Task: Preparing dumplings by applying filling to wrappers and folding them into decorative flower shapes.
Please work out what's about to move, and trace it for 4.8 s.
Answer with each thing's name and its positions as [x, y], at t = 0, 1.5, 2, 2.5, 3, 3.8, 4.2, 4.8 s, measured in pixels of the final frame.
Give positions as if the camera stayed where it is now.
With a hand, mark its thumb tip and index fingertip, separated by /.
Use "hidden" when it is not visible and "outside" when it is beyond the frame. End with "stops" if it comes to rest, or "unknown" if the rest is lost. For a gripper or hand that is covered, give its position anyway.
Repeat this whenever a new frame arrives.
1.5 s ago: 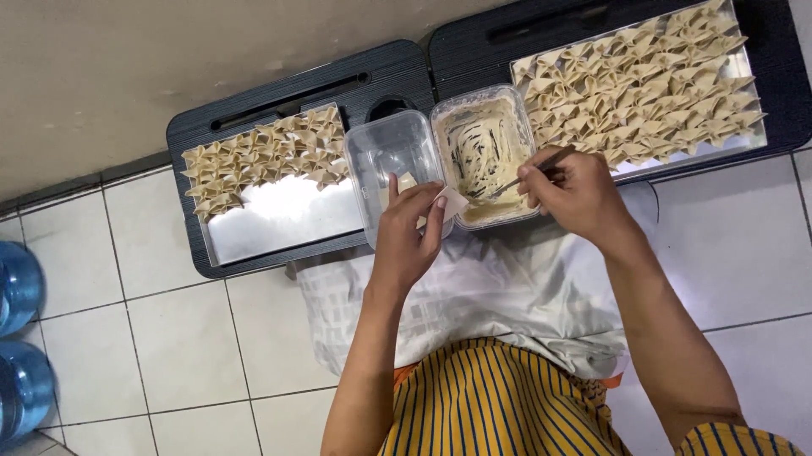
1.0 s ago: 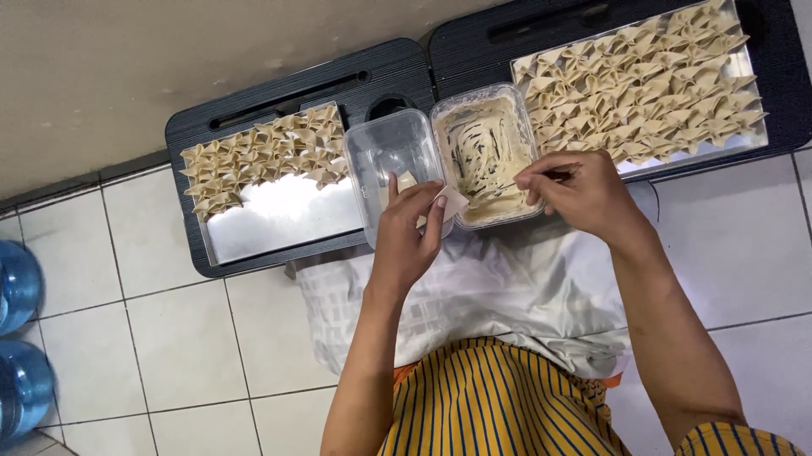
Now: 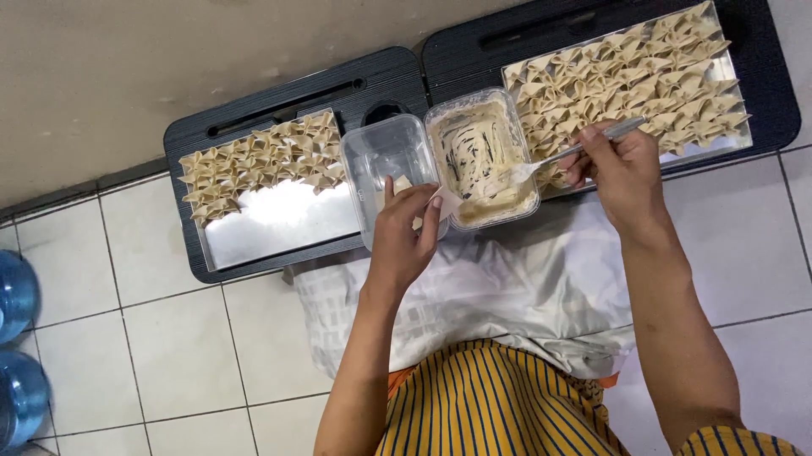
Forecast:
metal fork: [567, 152] [539, 191] [557, 230] [555, 230] [542, 230] [546, 229] [547, 240] [546, 230]
dumpling wrapper: [445, 203] [439, 218] [427, 214] [421, 214] [424, 217] [424, 213] [422, 224] [419, 219]
left hand: [438, 202]/[441, 204] [421, 219]/[429, 247] [411, 230]/[431, 230] [403, 229]/[426, 250] [403, 228]/[426, 229] [405, 231]/[425, 221] [406, 236]/[422, 221] [402, 238]/[427, 227]
right hand: [588, 132]/[579, 139] [594, 179]/[580, 180] [572, 241]/[559, 222] [568, 243]/[556, 233] [561, 248]/[546, 230] [567, 241]/[551, 224] [561, 252]/[548, 243] [559, 246]/[546, 224]

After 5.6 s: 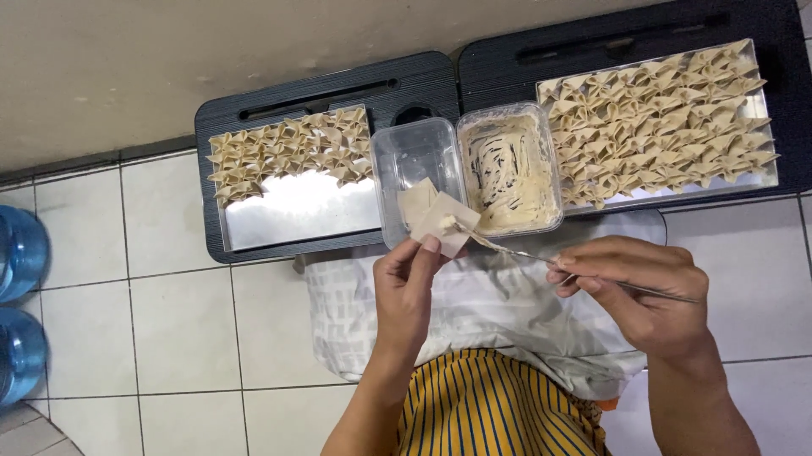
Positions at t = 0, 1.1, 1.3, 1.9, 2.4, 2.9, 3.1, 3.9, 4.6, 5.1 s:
left hand: [435, 244]/[454, 236] [423, 240]/[450, 239] [421, 240]/[450, 235] [422, 240]/[444, 249] [420, 239]/[442, 246] [417, 243]/[439, 250] [426, 244]/[443, 232] [424, 244]/[437, 228] [423, 244]/[445, 251] [431, 247]/[448, 227]
right hand: [576, 283]/[567, 268] [585, 266]/[567, 257] [584, 279]/[570, 252] [579, 266]/[564, 252] [575, 272]/[568, 251] [590, 270]/[569, 260] [585, 281]/[565, 257] [574, 284]/[562, 262] [600, 265]/[580, 258] [592, 276]/[579, 262]

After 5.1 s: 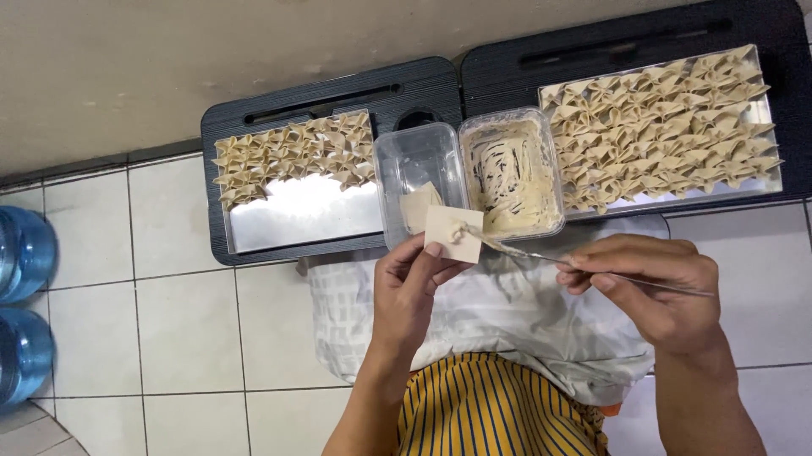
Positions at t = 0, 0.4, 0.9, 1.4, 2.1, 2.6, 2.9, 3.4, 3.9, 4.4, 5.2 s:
metal fork: [577, 266] [576, 263] [573, 264] [576, 269] [577, 264] [584, 258] [594, 252] [589, 258] [553, 230] [555, 225] hidden
dumpling wrapper: [453, 233] [448, 232] [453, 233] [446, 229] [447, 229] [441, 220] [439, 219] [446, 226] [438, 230] [439, 235] [450, 247]
left hand: [434, 249]/[451, 230] [431, 244]/[451, 242] [435, 242]/[457, 232] [430, 244]/[451, 231] [428, 239]/[453, 235] [425, 228]/[447, 234] [419, 226]/[439, 238] [425, 230]/[446, 236] [418, 232]/[439, 231] [417, 236]/[442, 234] [439, 251]/[456, 269]
right hand: [595, 280]/[582, 265] [593, 285]/[583, 273] [579, 285]/[572, 274] [588, 283]/[577, 261] [588, 286]/[581, 273] [595, 280]/[589, 267] [604, 272]/[599, 258] [595, 275]/[588, 264] [546, 235]/[537, 223] [581, 268]/[570, 218] [478, 254]/[475, 253]

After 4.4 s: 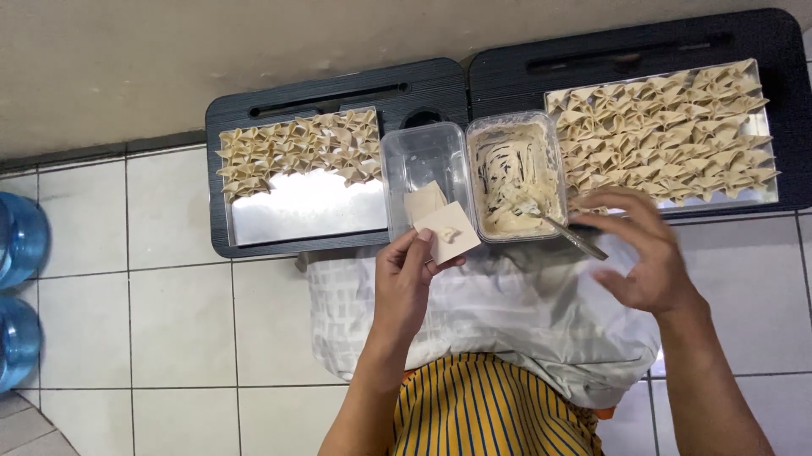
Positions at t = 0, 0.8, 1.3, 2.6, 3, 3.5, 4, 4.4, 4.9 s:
dumpling wrapper: [447, 233] [458, 245] [464, 249] [466, 273] [464, 269] [464, 262] [467, 258] [470, 260] [477, 265]
left hand: [425, 234]/[450, 233] [447, 248]/[463, 267] [451, 255]/[461, 288] [477, 272]/[469, 262] [480, 272]/[470, 266] [483, 274]/[456, 238] [468, 264]/[458, 268] [470, 271]/[463, 268] [473, 276]/[460, 263]
right hand: [585, 270]/[574, 221] [486, 253]/[483, 251] [479, 247]/[486, 247] [477, 262]/[487, 259] [476, 261]/[488, 260] [478, 256]/[484, 245] [477, 257]/[485, 250] [482, 256]/[489, 254] [491, 258]/[499, 247]

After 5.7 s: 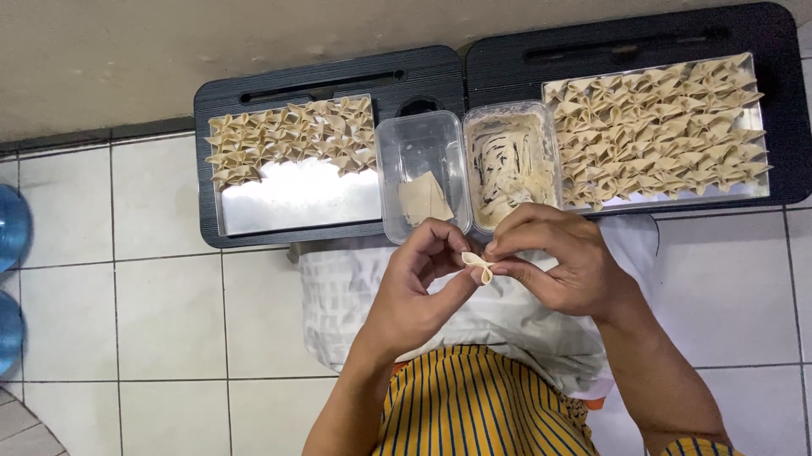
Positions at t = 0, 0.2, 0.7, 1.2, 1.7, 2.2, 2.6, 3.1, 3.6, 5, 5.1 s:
dumpling wrapper: [480, 266] [480, 256] [472, 240] [460, 231] [462, 232] [460, 231] [461, 230] [459, 231] [465, 239] [467, 261] [467, 260]
left hand: [486, 275]/[465, 255] [483, 263]/[447, 249] [479, 256]/[475, 250] [449, 238]/[446, 235] [451, 240]/[447, 237] [451, 240]/[446, 236] [458, 241]/[450, 238] [455, 242]/[448, 239] [456, 250]/[446, 245] [472, 285]/[459, 255] [475, 287]/[462, 254]
right hand: [492, 263]/[493, 254] [491, 253]/[491, 239] [490, 241]/[494, 219] [478, 241]/[486, 230] [478, 241]/[483, 235] [481, 242]/[477, 233] [479, 244]/[474, 239] [481, 240]/[473, 240] [478, 240]/[483, 229] [481, 259]/[483, 254] [480, 259]/[483, 256]

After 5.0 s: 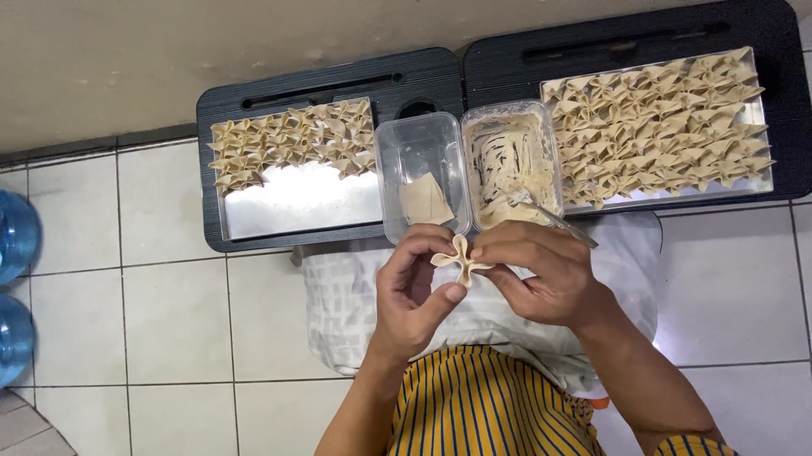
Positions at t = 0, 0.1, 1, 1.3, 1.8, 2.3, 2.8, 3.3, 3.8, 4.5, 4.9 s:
dumpling wrapper: [462, 261] [462, 261] [470, 272] [472, 274] [474, 278] [476, 278] [476, 280] [472, 283] [469, 279] stops
left hand: [467, 286]/[455, 255] [470, 288]/[457, 255] [473, 281]/[461, 266] [469, 274]/[465, 268] [471, 281]/[464, 273] [472, 279]/[469, 276] [470, 283]/[466, 278] [472, 283]/[465, 277] [467, 280]/[463, 275] [462, 271]/[461, 268] [467, 274]/[466, 274]
right hand: [476, 259]/[477, 254] [475, 259]/[478, 256] [477, 267]/[490, 259] [479, 268]/[489, 259] [479, 264]/[490, 252] [489, 267]/[504, 234] [488, 276]/[506, 236] [484, 274]/[500, 242] [481, 273]/[496, 239] [472, 273]/[487, 239] [477, 273]/[494, 237]

